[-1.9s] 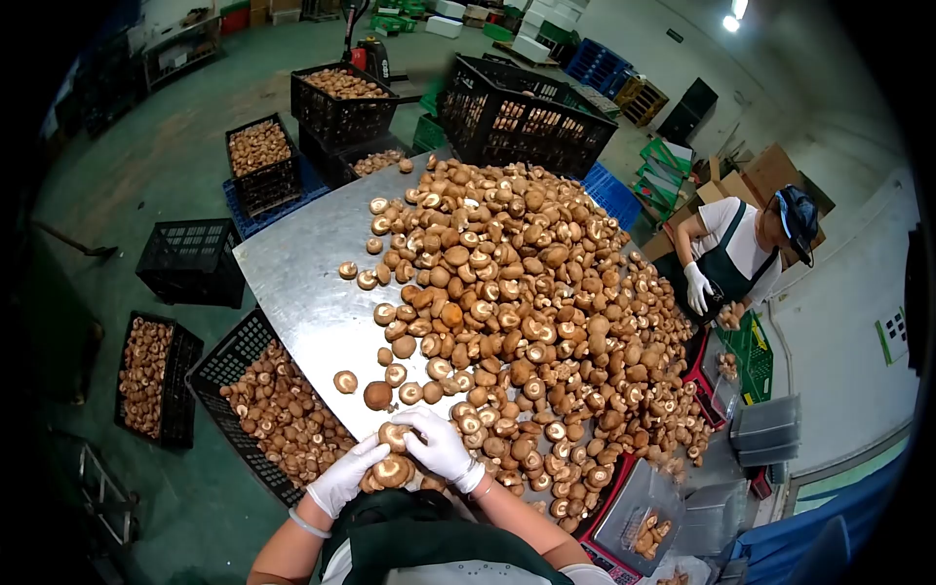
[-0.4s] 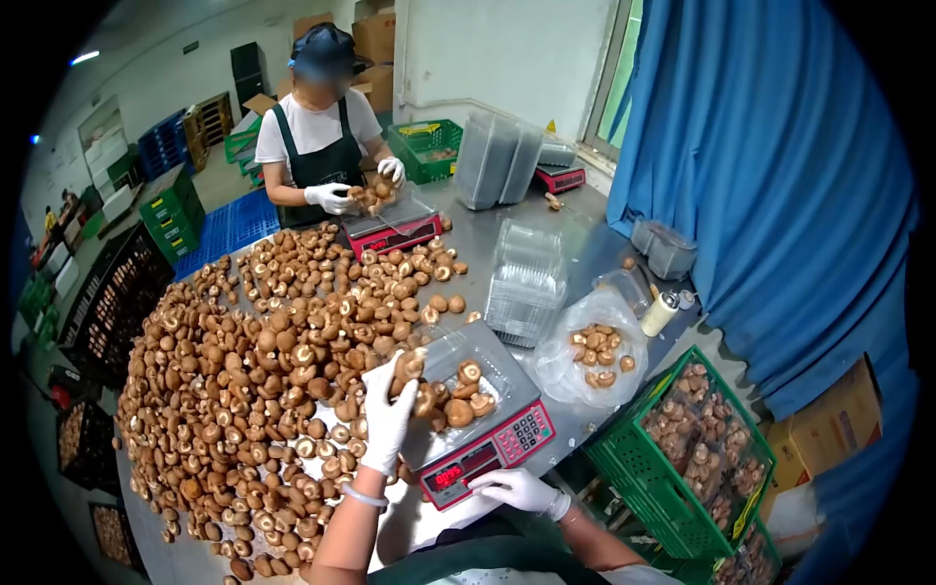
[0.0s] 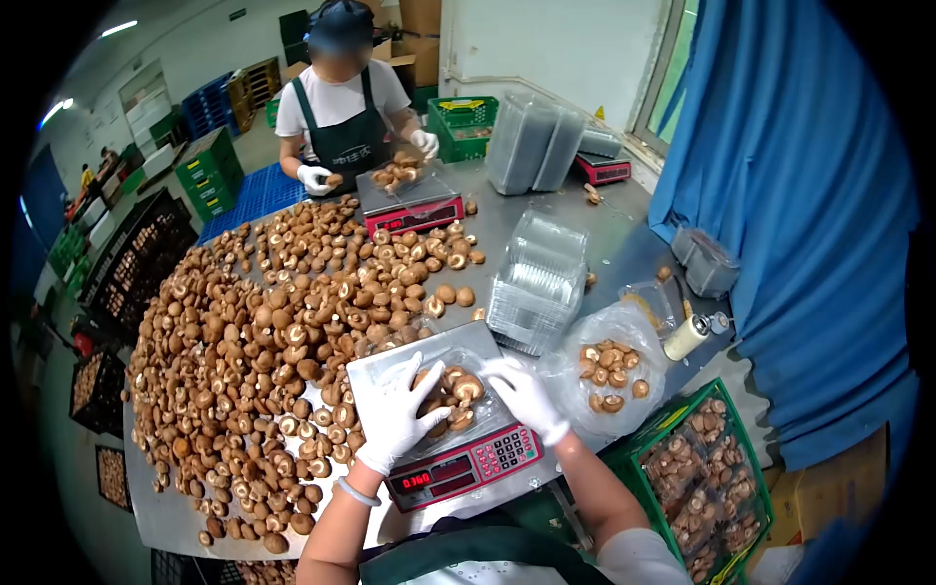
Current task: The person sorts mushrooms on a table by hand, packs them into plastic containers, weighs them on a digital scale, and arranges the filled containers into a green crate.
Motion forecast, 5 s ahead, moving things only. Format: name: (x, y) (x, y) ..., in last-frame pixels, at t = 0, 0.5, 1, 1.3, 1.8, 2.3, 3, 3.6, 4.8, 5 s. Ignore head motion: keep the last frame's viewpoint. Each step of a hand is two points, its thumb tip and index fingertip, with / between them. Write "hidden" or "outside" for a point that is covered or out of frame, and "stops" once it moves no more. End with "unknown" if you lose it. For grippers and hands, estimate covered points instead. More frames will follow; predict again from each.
handful of brown mushrooms: (442, 392) (441, 409) (447, 412) (440, 408) (425, 418) (404, 429) stops
few brown mushrooms: hidden hidden hidden hidden (389, 420) (261, 533) (270, 545) hidden hidden hidden
pale brown mushroom: hidden hidden hidden hidden hidden hidden hidden (245, 545) (413, 423) hidden
left hand: (441, 405)/(438, 370) (423, 397)/(414, 379) (447, 417)/(432, 384) (434, 409)/(421, 382) (390, 429)/(381, 407) (256, 535)/(264, 518) (285, 555)/(262, 534) (237, 545)/(259, 542) (227, 518)/(219, 509) (233, 502)/(226, 490)
right hand: (492, 384)/(482, 382) (455, 390)/(446, 370) (458, 400)/(444, 382) (453, 398)/(449, 379) (427, 417)/(423, 384) (324, 543)/(302, 519) (279, 551)/(269, 534) (241, 558)/(228, 526) (409, 401)/(429, 371) (457, 372)/(465, 352)

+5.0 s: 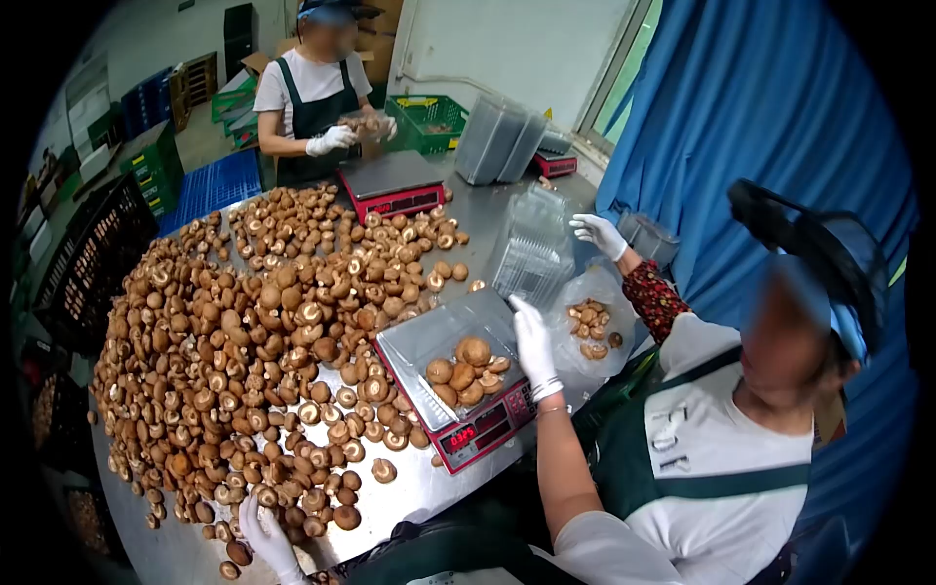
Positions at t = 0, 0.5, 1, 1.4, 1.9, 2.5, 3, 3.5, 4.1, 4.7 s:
clear plastic clamshell container: (461, 361) (457, 361) (434, 363) (433, 397) (586, 362) (702, 475) (701, 436) hidden hidden hidden
clear plastic clamshell container: hidden hidden hidden hidden hidden hidden hidden (522, 275) (496, 328) (442, 368)
handful of brown mushrooms: (465, 373) (465, 374) (443, 397) (428, 396) (581, 363) (701, 476) (701, 437) hidden hidden hidden
left hand: (264, 514)/(252, 502) (327, 470)/(317, 454) (407, 425)/(393, 403) (416, 433)/(411, 430) (543, 429)/(553, 404) (511, 417)/(512, 412) (478, 433)/(482, 425) (424, 481)/(419, 469) (377, 526)/(366, 518) (264, 482)/(251, 471)
right hand: (512, 316)/(511, 302) (500, 321)/(504, 303) (485, 318)/(478, 305) (494, 395)/(491, 399) (636, 367)/(629, 367) (687, 472)/(702, 468) (699, 410)/(704, 408) (543, 265)/(547, 262) (526, 325)/(531, 323) (312, 479)/(288, 452)

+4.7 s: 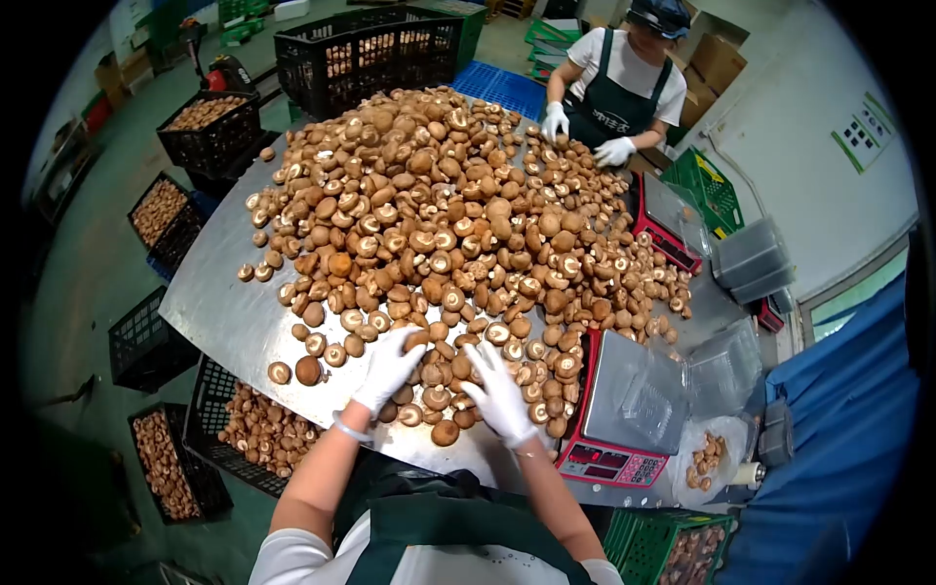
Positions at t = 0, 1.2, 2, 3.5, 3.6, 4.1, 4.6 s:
small mushroom with white underside: hidden hidden hidden (659, 401) (654, 401) (630, 405) (630, 405)
handful of brown mushrooms: hidden hidden hidden (311, 384) (311, 384) (319, 381) (291, 433)
left hand: (421, 350)/(416, 332) (362, 393)/(364, 376) (359, 430)/(360, 410) (285, 386)/(283, 369) (284, 392)/(283, 378) (304, 361)/(302, 353) (282, 406)/(282, 405)
right hand: (470, 386)/(474, 350) (431, 361)/(429, 343) (442, 400)/(445, 389) (666, 386)/(669, 377) (662, 391)/(670, 382) (417, 459)/(431, 401) (308, 450)/(292, 401)

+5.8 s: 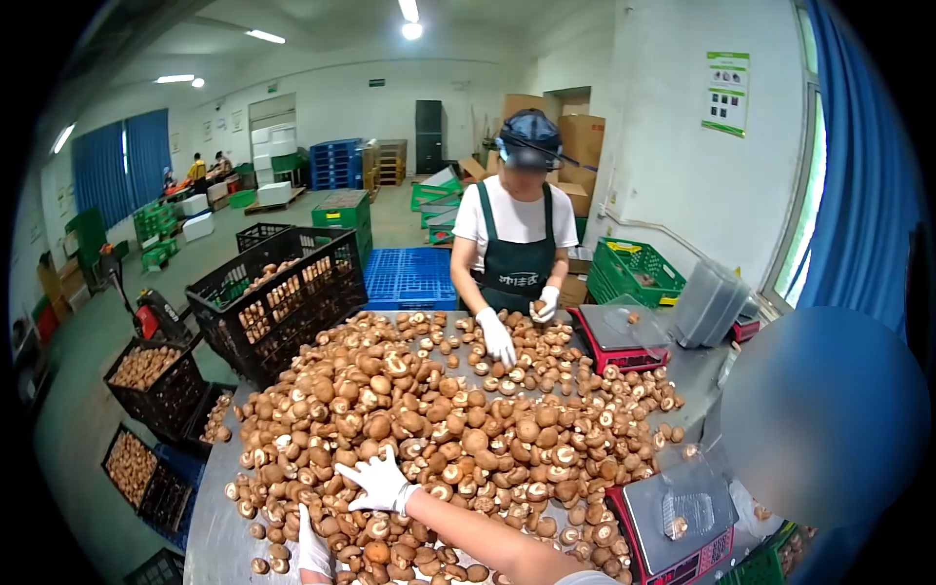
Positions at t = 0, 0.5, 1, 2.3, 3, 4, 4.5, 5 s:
heap of brown mushrooms: (366, 519) (376, 538) (437, 541) hidden hidden hidden hidden hidden
large heap of brown mushrooms: hidden hidden hidden (287, 417) (308, 414) (364, 516) (361, 574) (366, 550)
left hand: (301, 504)/(330, 498) (324, 504)/(351, 504) (421, 529)/(417, 507) (226, 445)/(237, 445) (256, 429)/(275, 427) (368, 487)/(367, 468) (389, 555)/(374, 527) (260, 516)/(243, 502)
right hand: (352, 507)/(336, 463) (365, 524)/(357, 482) (449, 544)/(440, 506) (295, 401)/(295, 365) (304, 407)/(303, 385) (397, 497)/(391, 471) (448, 528)/(441, 499) (459, 524)/(449, 492)

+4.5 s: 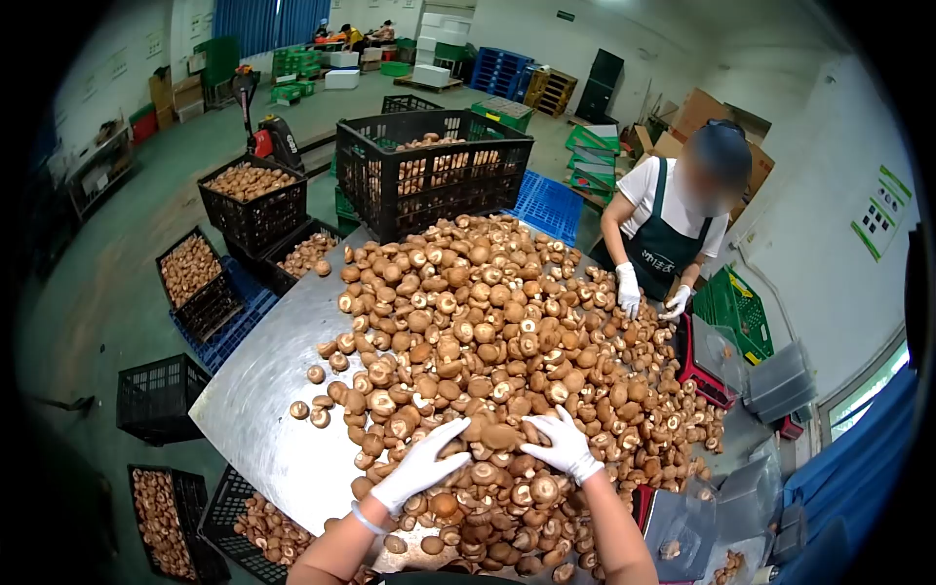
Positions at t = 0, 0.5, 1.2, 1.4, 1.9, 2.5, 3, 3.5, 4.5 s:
large heap of brown mushrooms: (490, 468) (477, 442) (494, 457) (485, 497) (485, 497) hidden hidden hidden hidden
pair of large brown mushrooms: hidden hidden hidden hidden hidden (467, 509) (467, 575) (704, 534) (690, 548)
left hand: (465, 453)/(464, 420) (328, 362)/(314, 342) (431, 408)/(427, 399) (425, 408)/(421, 397) (416, 448)/(411, 437) (415, 528)/(420, 504) outside/(458, 558) (381, 554)/(380, 529) (436, 526)/(441, 506)
right hand: (520, 449)/(525, 420) (531, 450)/(541, 417) (533, 442)/(539, 415) (521, 440)/(534, 408) (465, 446)/(470, 422) (528, 483)/(508, 474) (478, 576)/(460, 548) (690, 531)/(712, 520) (503, 537)/(490, 526)

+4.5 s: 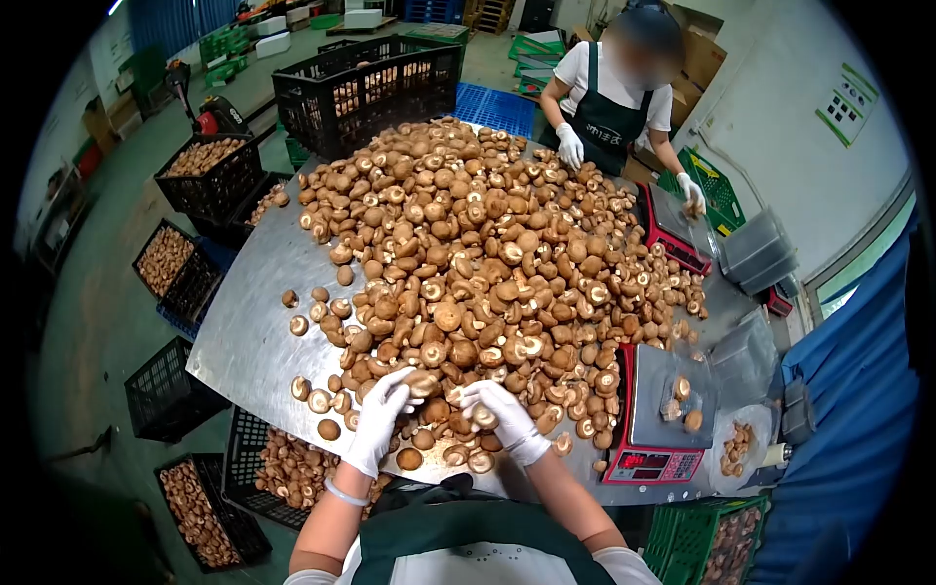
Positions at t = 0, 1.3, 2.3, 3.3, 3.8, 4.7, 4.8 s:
few brown mushrooms: (475, 409) (468, 448) (475, 439) (704, 390) (687, 412) stops
left hand: (410, 391)/(412, 371) (374, 399)/(364, 382) (378, 335)/(371, 317) (340, 418)/(340, 400) (297, 394)/(288, 381) (326, 411)/(315, 388) (316, 412)/(303, 393)
right hand: (478, 393)/(465, 387) (483, 434)/(455, 430) (481, 417)/(465, 413) (694, 384)/(707, 379) (637, 379)/(646, 365) (381, 442)/(367, 404) (378, 460)/(358, 427)

